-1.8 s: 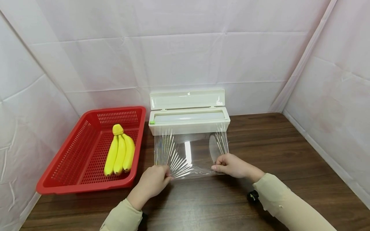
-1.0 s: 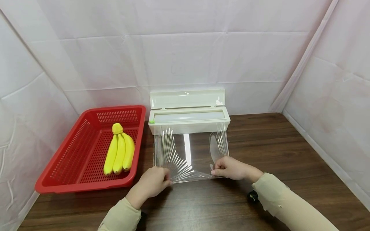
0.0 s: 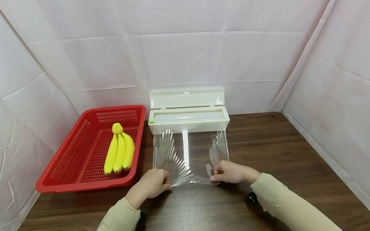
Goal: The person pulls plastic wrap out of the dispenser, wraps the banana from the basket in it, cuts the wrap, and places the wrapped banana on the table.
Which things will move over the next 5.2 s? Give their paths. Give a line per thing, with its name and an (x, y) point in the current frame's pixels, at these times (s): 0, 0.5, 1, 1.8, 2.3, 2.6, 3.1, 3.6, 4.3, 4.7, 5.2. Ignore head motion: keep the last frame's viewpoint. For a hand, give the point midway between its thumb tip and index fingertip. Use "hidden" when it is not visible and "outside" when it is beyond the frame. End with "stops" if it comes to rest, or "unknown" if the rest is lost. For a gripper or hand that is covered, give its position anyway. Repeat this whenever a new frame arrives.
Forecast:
left hand: (171, 184) (171, 187) (171, 189) (172, 192) (172, 190) (171, 188) stops
right hand: (217, 178) (217, 181) (218, 183) (218, 184) (216, 182) (215, 181) (216, 182) (216, 183) (221, 185) (222, 182) (226, 181)

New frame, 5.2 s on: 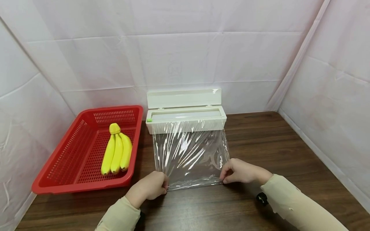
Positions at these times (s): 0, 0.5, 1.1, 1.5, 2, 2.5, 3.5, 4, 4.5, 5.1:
left hand: (167, 188) (167, 188) (168, 185) (169, 184) (171, 180) (173, 171) (173, 157) (172, 150) (169, 144) (164, 137)

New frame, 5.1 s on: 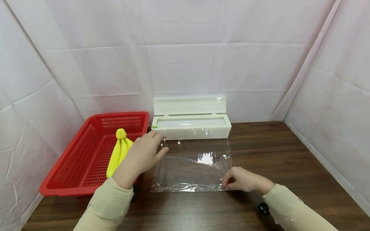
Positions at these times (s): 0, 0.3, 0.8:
left hand: (169, 142) (167, 140) (161, 136)

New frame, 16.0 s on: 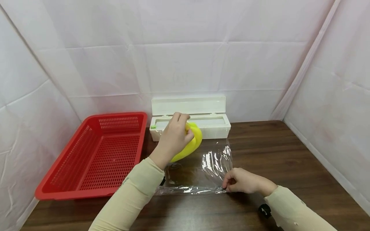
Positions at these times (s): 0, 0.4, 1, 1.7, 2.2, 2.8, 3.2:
clear plastic wrap sheet: hidden (193, 166) (194, 166) (194, 167) (194, 168) (198, 170) (202, 171)

